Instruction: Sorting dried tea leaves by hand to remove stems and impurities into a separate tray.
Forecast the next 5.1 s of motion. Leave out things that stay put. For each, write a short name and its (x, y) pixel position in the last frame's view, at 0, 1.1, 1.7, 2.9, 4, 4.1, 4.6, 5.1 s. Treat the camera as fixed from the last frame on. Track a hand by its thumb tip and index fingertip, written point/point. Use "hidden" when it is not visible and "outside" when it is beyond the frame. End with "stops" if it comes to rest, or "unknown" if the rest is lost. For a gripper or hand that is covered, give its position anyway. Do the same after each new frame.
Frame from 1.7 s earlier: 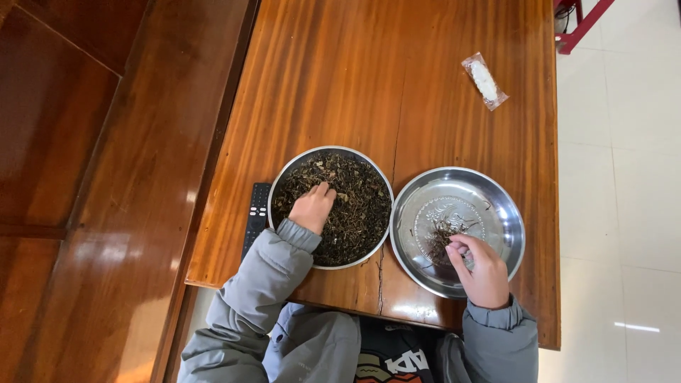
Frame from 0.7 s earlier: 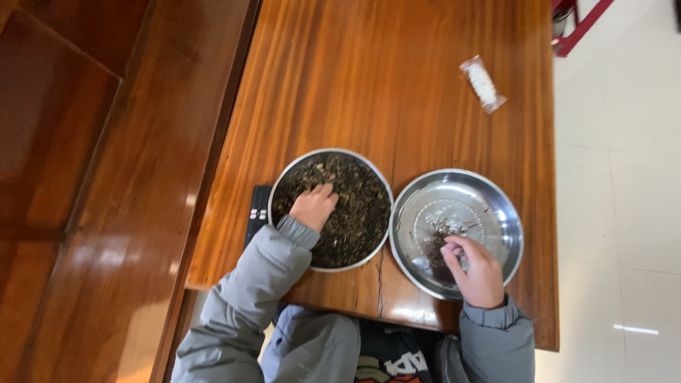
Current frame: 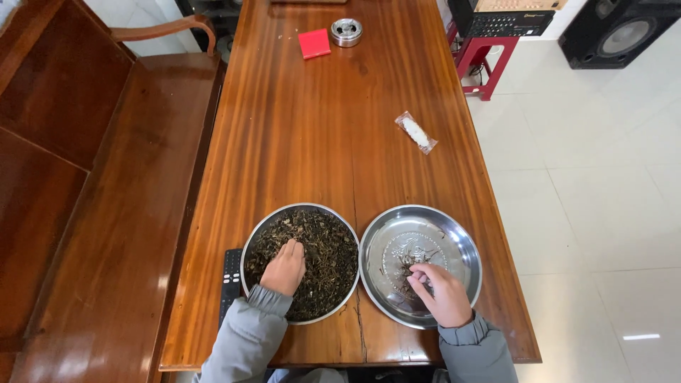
thin dried tea stem: hidden (393, 278) (419, 275) hidden hidden hidden hidden hidden
left hand: (302, 257)/(300, 257) (388, 282)/(389, 276) (405, 285)/(405, 275) (316, 249)/(318, 241) (304, 261)/(317, 249) (303, 262)/(316, 247) (317, 270)/(331, 255) (387, 280)/(392, 277)
right hand: (411, 280)/(412, 269) (402, 284)/(401, 277) (423, 277)/(425, 271) (413, 279)/(415, 270) (412, 279)/(414, 271) (412, 279)/(413, 271) (403, 281)/(404, 273) (398, 282)/(399, 280)

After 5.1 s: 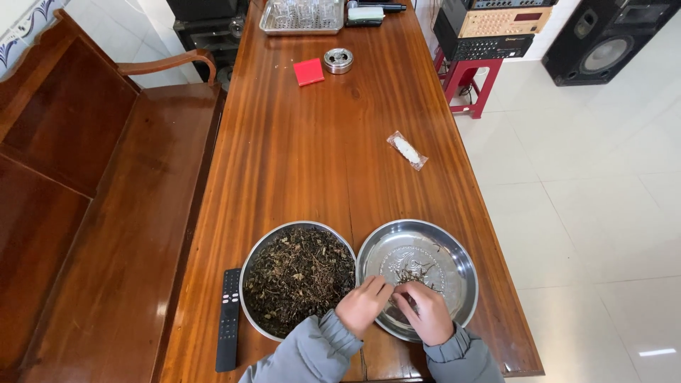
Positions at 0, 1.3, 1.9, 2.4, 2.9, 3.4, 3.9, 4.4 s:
left hand: (385, 294)/(389, 290) (364, 303)/(358, 276) (334, 305)/(340, 283) (314, 296)/(322, 280) (344, 308)/(343, 270) (326, 296)/(322, 263) (303, 289)/(308, 281) (302, 290)/(310, 277)
right hand: (395, 295)/(396, 293) (397, 300)/(402, 294) (389, 310)/(393, 299) (392, 305)/(395, 295) stops

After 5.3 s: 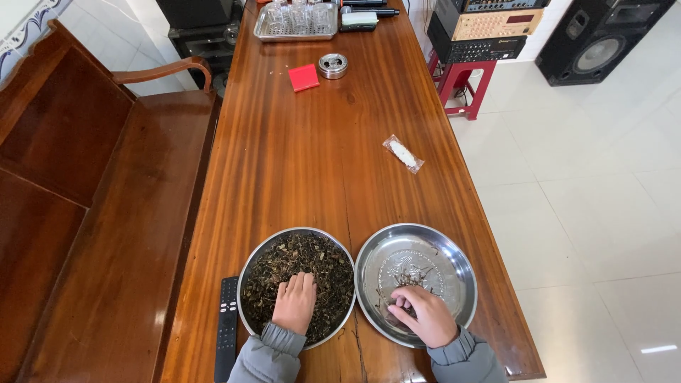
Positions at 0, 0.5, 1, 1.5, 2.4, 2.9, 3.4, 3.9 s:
left hand: (314, 286)/(311, 286) (331, 289)/(338, 284) (398, 298)/(397, 296) (405, 300)/(403, 294) (400, 292)/(401, 292) (409, 306)/(396, 295) (342, 296)/(330, 286) (311, 305)/(304, 293)
right hand: (391, 307)/(394, 299) (391, 308)/(393, 298) (402, 297)/(401, 290) (409, 297)/(409, 290) (416, 295)/(415, 287) (415, 294)/(416, 285) (409, 296)/(412, 291) (400, 298)/(401, 293)

